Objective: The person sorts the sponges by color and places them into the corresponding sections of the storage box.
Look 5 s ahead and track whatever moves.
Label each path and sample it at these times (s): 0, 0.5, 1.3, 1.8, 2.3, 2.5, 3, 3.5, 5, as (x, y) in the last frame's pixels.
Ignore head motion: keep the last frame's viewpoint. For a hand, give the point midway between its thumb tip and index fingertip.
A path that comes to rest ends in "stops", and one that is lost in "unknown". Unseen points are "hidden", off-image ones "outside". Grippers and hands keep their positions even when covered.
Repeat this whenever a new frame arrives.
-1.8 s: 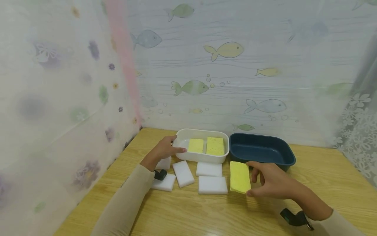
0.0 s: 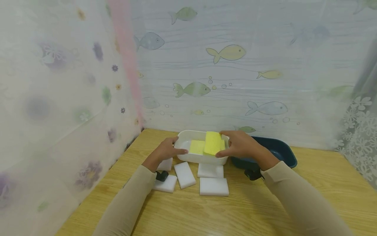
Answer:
yellow sponge: (213, 144) (208, 138) (201, 140) (198, 142) (197, 143) stops
right hand: (215, 144) (210, 138) (203, 139) (200, 142) (198, 143) (199, 145) (199, 145) (201, 144) (253, 147)

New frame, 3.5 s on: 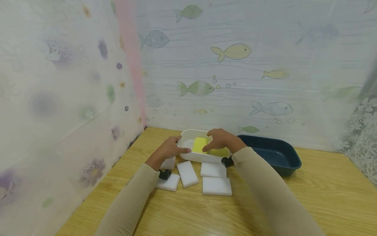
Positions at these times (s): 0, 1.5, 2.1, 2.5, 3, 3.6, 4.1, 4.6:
left hand: (186, 143) (185, 143) (185, 142) (186, 142) (189, 139) (204, 157) (205, 167) (205, 169)
right hand: (204, 143) (256, 147) (280, 153) (280, 155) stops

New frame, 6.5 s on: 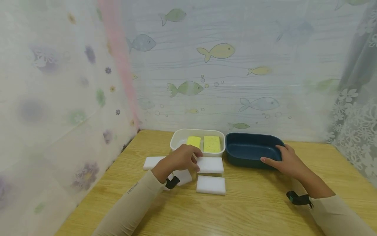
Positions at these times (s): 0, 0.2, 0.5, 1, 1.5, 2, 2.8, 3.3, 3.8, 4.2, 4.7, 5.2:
white sponge: (210, 165) (211, 164) (219, 158) (227, 152) (237, 142) (241, 141) (243, 146) (243, 147) stops
left hand: (200, 164) (201, 164) (207, 159) (216, 152) (226, 143) (231, 139) (234, 142) (232, 144) (232, 145) (234, 143) (233, 140) (218, 145)

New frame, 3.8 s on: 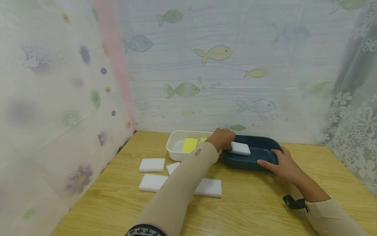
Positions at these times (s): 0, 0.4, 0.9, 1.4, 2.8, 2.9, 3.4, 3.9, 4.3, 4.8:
white sponge: (208, 187) (208, 187) (208, 187) (208, 187) (208, 187) (208, 187) (207, 187) (208, 184) (209, 184) (210, 180)
left hand: (229, 146) (231, 145) (230, 142) (215, 147) (201, 179) (201, 180) (200, 183) (200, 182) (200, 183) (201, 179)

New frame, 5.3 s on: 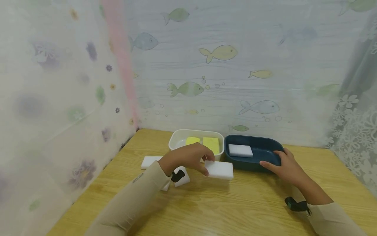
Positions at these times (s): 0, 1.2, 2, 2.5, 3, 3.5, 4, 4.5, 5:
white sponge: (219, 170) (238, 152) (245, 147) (247, 153) (245, 157) stops
left hand: (209, 170) (228, 153) (236, 146) (240, 149) (239, 154) (237, 154) stops

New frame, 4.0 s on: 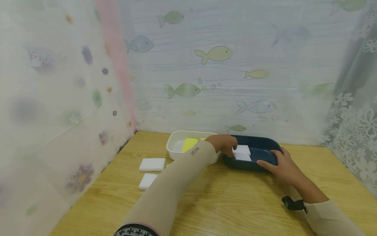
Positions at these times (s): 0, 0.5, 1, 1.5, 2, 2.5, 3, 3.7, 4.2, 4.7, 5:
left hand: (234, 155) (232, 154) (232, 155) (232, 153) (223, 141) (198, 138) (169, 143) (152, 157) (146, 161) (145, 164) (145, 164)

